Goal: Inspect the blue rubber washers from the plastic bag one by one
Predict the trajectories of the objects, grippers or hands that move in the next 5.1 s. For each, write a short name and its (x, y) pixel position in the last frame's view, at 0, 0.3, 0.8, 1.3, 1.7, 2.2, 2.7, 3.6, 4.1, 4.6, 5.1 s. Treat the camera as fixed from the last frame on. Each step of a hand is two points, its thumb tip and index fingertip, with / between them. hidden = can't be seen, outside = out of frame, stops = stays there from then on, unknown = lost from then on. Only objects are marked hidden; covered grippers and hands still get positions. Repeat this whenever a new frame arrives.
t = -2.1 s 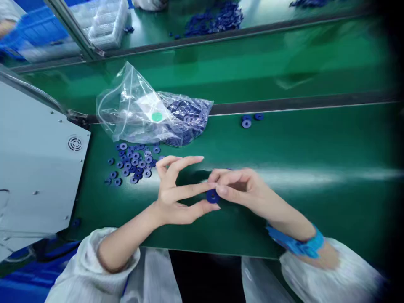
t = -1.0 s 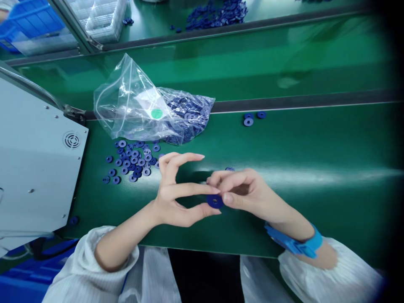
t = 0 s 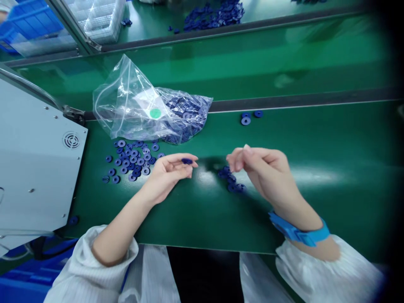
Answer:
blue rubber washer: (187, 161) (174, 158) (155, 155) (139, 152) hidden hidden hidden hidden hidden hidden hidden
handful of blue washers: (232, 180) (232, 180) (232, 180) (223, 177) (222, 177) (222, 175) (217, 166) (205, 147) (204, 146) (210, 148) (211, 159)
left hand: (196, 170)/(198, 162) (155, 140)/(147, 156) (140, 138)/(143, 151) (171, 156)/(166, 168) (188, 168)/(183, 179) (204, 162)/(198, 179) (214, 128)/(214, 141) unknown
right hand: (243, 149)/(239, 174) (234, 149)/(243, 164) (233, 151)/(228, 151) (214, 180)/(218, 168) (217, 177)/(224, 178) (216, 174)/(225, 178) (210, 153)/(216, 148) (198, 139)/(200, 143) (240, 152)/(242, 160) (231, 163)/(241, 181) (166, 148)/(176, 177)

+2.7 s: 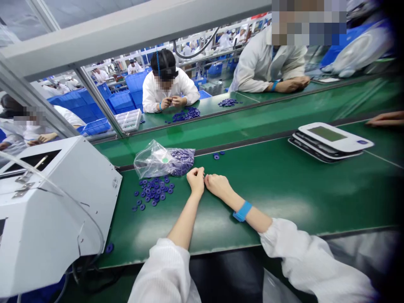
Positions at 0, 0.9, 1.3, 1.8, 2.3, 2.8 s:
handful of blue washers: (209, 186) (198, 173) (198, 174) (201, 174) (203, 180) (212, 189)
blue rubber washer: hidden hidden hidden hidden (189, 185) (179, 188)
right hand: (204, 181)/(207, 177) (193, 169)/(195, 172) (216, 173)/(220, 178) (214, 180)/(225, 191) (178, 173)/(185, 183) (177, 190)/(171, 189)

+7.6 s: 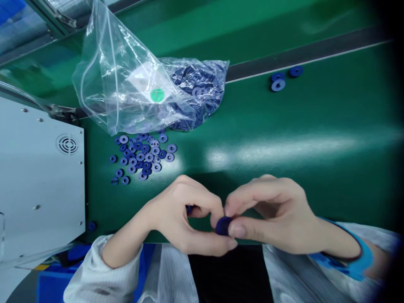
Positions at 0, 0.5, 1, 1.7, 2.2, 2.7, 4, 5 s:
handful of blue washers: (190, 210) (190, 208) (188, 205) (194, 194) (197, 188) (193, 190) hidden hidden
blue rubber washer: (224, 226) (228, 226) (222, 228) (230, 145) (341, 56) stops
blue rubber washer: hidden hidden hidden hidden (204, 182) (205, 183) (231, 219) (168, 158)
left hand: (228, 244)/(209, 231) (226, 243)/(201, 231) (223, 246)/(213, 238) (216, 161)/(208, 173) (205, 154)/(220, 168) (212, 159)/(212, 173) (225, 228)/(239, 240) (233, 178)/(231, 199)
right hand: (221, 232)/(227, 224) (227, 220)/(227, 231) (238, 242)/(220, 219) (233, 145)/(231, 140) (224, 151)/(220, 153) (209, 180)/(204, 181) (242, 223)/(226, 213) (214, 166)/(202, 145)

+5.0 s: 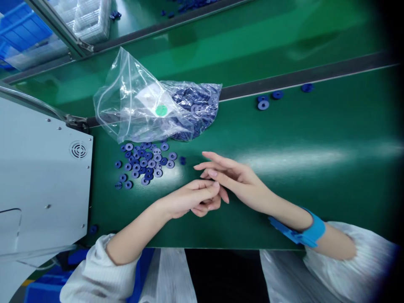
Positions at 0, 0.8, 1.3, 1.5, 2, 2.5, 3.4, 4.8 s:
blue rubber washer: hidden hidden (223, 204) (224, 213) (227, 219) (230, 221) (222, 172) (177, 165)
left hand: (226, 182)/(225, 202) (210, 167)/(225, 188) (223, 193)/(229, 217) (221, 206)/(230, 227) (222, 212)/(227, 232) (227, 223)/(233, 234) (224, 185)/(228, 210) (221, 203)/(243, 211)
right hand: (210, 172)/(199, 154) (204, 197)/(199, 199) (224, 195)/(231, 208) (231, 210)/(232, 216) (234, 217)/(233, 220) (227, 214)/(236, 221) (223, 177)/(228, 189) (238, 214)/(231, 216)

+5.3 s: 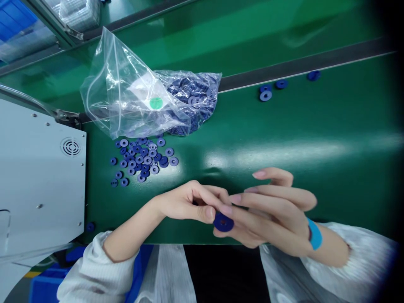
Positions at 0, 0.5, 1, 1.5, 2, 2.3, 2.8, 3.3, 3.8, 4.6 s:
blue rubber washer: (223, 221) (223, 222) (221, 207) (227, 213) (227, 225) (228, 173) (178, 150) stops
blue rubber washer: hidden hidden hidden hidden hidden hidden (193, 198) (218, 199) (226, 209) (220, 205)
left hand: (220, 218)/(229, 229) (222, 220)/(227, 228) (226, 207)/(229, 218) (224, 207)/(233, 221) (225, 221)/(229, 228) (225, 182)/(226, 195) (194, 169)/(205, 167) (232, 223)/(225, 179) (241, 233)/(236, 203) (237, 233)/(226, 202)

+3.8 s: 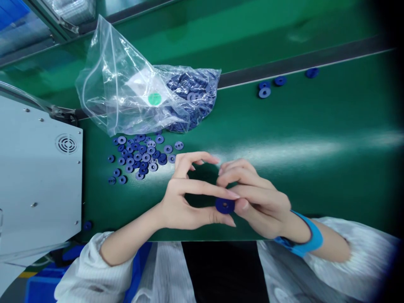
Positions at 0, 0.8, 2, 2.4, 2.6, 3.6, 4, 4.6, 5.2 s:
clear plastic bag of washers: (148, 91) (148, 91) (148, 91) (148, 91) (147, 99) (151, 98) (153, 98) (154, 99) (159, 113)
left hand: (241, 229)/(235, 199) (237, 229)/(226, 198) (204, 171)/(209, 176) (179, 166)/(193, 163) (68, 102)/(98, 122) unknown
right hand: (234, 206)/(226, 208) (251, 202)/(213, 199) (186, 134)/(180, 126) (193, 129)/(190, 125) (194, 127)/(190, 126) (194, 138)/(185, 140) (192, 140)/(184, 141) stops

